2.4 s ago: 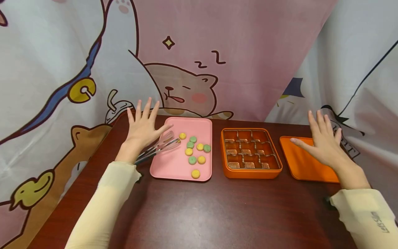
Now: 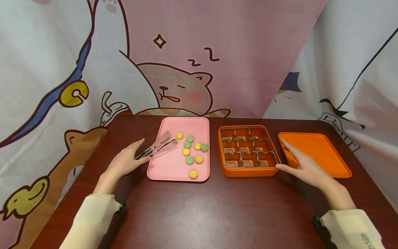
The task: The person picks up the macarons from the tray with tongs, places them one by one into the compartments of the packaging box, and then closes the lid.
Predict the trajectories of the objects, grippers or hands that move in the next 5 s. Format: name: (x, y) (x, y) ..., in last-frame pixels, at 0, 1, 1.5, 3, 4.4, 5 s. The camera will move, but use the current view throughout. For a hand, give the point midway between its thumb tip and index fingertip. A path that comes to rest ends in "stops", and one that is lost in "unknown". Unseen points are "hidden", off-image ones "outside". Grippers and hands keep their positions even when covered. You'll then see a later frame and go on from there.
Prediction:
metal tongs: (155, 148) (156, 148) (156, 147) (161, 144) (164, 165) (168, 171)
left hand: (151, 149) (150, 152) (151, 153) (156, 151) (160, 169) (164, 174)
right hand: (285, 151) (279, 157) (276, 156) stops

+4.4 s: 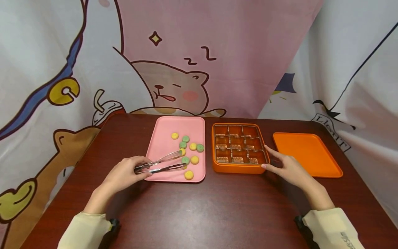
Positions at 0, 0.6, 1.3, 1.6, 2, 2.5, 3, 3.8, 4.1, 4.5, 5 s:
metal tongs: (160, 165) (163, 172) (166, 173) (167, 174) (169, 172) (168, 170) (169, 166) (176, 158) (180, 156) (190, 151) (198, 149)
yellow macaron: (188, 175) (188, 175) (188, 175) (188, 175) (189, 173) (188, 170) (189, 164) (197, 158) (201, 155) (210, 151) (218, 149)
left hand: (155, 170) (159, 175) (161, 177) (162, 176) (162, 175) (162, 173) (162, 169) (171, 162) (175, 159) (184, 154) (191, 152)

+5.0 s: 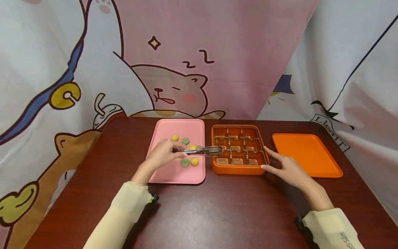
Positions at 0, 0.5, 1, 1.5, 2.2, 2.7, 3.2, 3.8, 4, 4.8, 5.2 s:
metal tongs: (197, 151) (203, 152) (206, 155) (202, 149) (174, 156) (167, 162) (165, 162) (164, 162) (164, 162) (165, 157) (167, 152)
yellow macaron: (218, 150) (222, 152) (221, 160) stops
green macaron: (185, 163) (185, 163) (185, 163) (185, 163) (185, 163) (185, 163) (185, 163) (185, 163) (185, 161) (186, 156) (188, 149)
left hand: (191, 154) (197, 155) (200, 157) (197, 153) (168, 162) (158, 167) (157, 167) (157, 165) (157, 165) (157, 161) (159, 157)

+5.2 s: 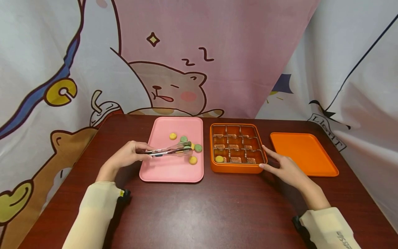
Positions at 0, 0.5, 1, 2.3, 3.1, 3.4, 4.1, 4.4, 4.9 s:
metal tongs: (165, 151) (171, 147) (177, 143) (192, 138) (197, 140) (199, 141) (200, 140) (199, 140) (195, 140)
green macaron: (187, 147) (192, 142) (198, 139) (214, 134) (219, 136) (220, 138) (218, 147) stops
left hand: (157, 155) (161, 151) (168, 148) (186, 142) (192, 144) (192, 144) (192, 144) (192, 144) (188, 144)

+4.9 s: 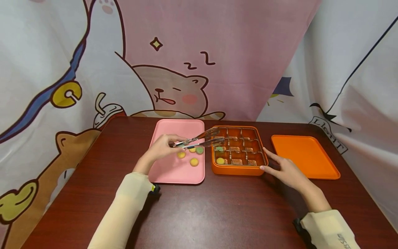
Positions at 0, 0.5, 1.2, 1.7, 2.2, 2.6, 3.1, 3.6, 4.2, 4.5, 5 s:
metal tongs: (197, 141) (193, 141) (187, 144) (182, 149) (178, 154) (176, 157) (176, 161) (175, 162) (174, 161) stops
left hand: (190, 146) (186, 147) (180, 149) (176, 154) (172, 158) (170, 162) (169, 165) (168, 166) (167, 166) (167, 166) (167, 163)

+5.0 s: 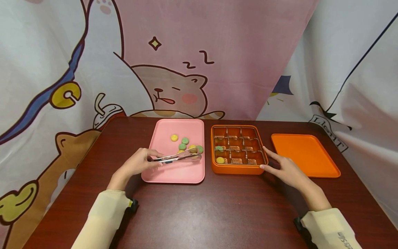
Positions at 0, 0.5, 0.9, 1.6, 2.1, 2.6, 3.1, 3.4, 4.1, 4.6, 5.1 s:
metal tongs: (174, 158) (174, 152) (177, 149) (185, 141) (190, 137) (194, 134) (196, 134) (199, 133) stops
yellow macaron: (194, 154) (194, 146) (196, 142) (204, 135) (208, 130) (212, 127) (214, 126) (217, 127) (219, 138) stops
left hand: (167, 162) (168, 157) (170, 154) (179, 147) (184, 142) (189, 139) (193, 139) (194, 138) (197, 138) (197, 138) (194, 138)

